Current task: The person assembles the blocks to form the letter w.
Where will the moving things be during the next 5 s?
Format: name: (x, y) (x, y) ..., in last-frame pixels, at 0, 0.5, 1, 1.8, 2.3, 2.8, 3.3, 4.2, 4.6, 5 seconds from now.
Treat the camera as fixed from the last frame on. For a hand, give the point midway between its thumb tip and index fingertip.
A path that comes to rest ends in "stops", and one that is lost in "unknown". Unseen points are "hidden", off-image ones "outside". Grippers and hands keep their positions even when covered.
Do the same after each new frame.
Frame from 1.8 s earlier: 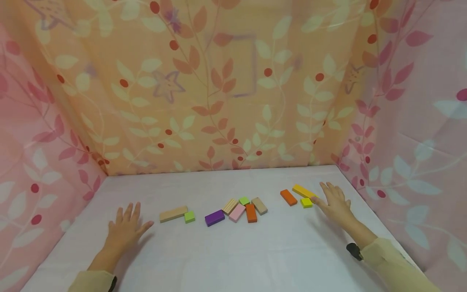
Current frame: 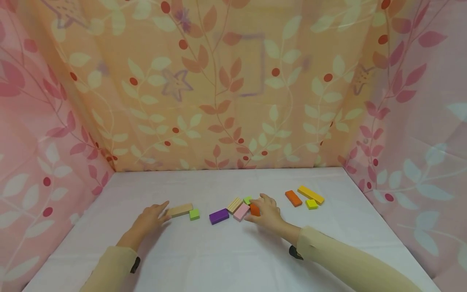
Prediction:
pink block: (242, 211) (241, 212) (240, 212) (239, 213) (237, 211) (229, 213) (198, 230) (195, 215) (194, 212) (195, 210)
left hand: (167, 211) (169, 212) (170, 214) (169, 215) (169, 215) (168, 218) (166, 222) (169, 226) (170, 226) (171, 232)
right hand: (247, 210) (242, 214) (239, 214) (238, 216) (236, 214) (227, 217) (197, 233) (194, 217) (195, 212) (194, 209)

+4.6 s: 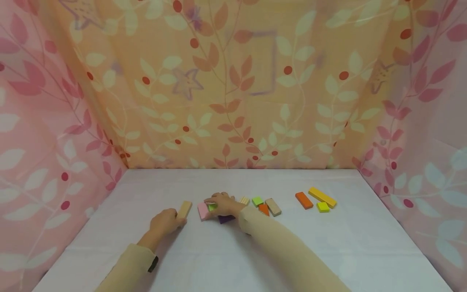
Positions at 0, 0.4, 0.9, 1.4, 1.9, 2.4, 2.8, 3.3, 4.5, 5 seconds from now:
long plain wooden block: (184, 212) (185, 216) (199, 230) (203, 232) (207, 230) stops
left hand: (179, 224) (180, 229) (193, 243) (203, 235) (208, 234) (208, 233) (208, 233) (208, 233) (204, 215) (204, 215)
right hand: (203, 211) (202, 207) (204, 206) (205, 205) (204, 206) (204, 206) (204, 206) (204, 206) (212, 212) (215, 208)

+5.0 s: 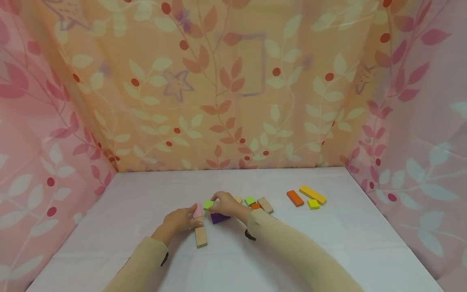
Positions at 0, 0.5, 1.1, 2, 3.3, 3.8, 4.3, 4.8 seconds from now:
small green square block: (209, 205) (216, 211) (216, 216) (219, 243) (214, 245) stops
right hand: (208, 208) (215, 214) (216, 217) (218, 242) (213, 243) (213, 242) (213, 240) (221, 220)

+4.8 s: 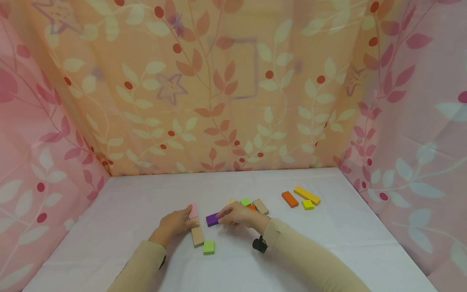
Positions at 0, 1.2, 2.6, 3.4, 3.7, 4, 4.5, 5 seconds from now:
purple block: (213, 220) (213, 220) (217, 218) (221, 217) (224, 225) (224, 230) stops
right hand: (216, 222) (219, 216) (220, 218) (224, 212) (224, 218) (223, 224) (222, 229) (220, 230)

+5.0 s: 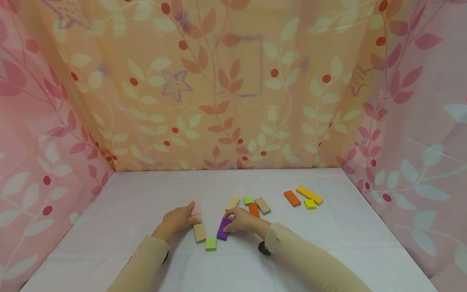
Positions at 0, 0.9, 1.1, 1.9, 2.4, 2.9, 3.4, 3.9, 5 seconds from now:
striped wooden block: (233, 203) (233, 203) (233, 203) (233, 205) (233, 204) (233, 204) (230, 207) (229, 210) (228, 212)
orange block: (254, 209) (254, 209) (254, 209) (259, 205) (261, 202) (263, 206) stops
right hand: (222, 227) (221, 228) (221, 228) (233, 206) (233, 204) (232, 206) (231, 206) (229, 210) (227, 212)

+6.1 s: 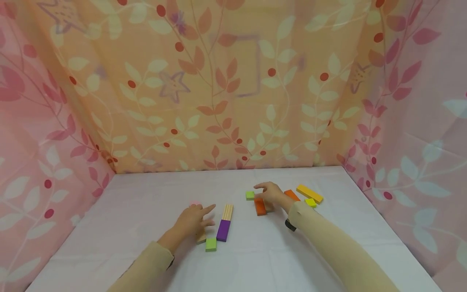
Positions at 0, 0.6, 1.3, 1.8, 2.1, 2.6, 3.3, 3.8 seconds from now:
small green square block: (250, 195) (249, 195) (245, 195) (238, 201) stops
left hand: (213, 217) (225, 225) stops
right hand: (253, 193) (250, 196) (244, 197) (237, 204) (236, 205) (237, 205) (247, 198) (259, 203)

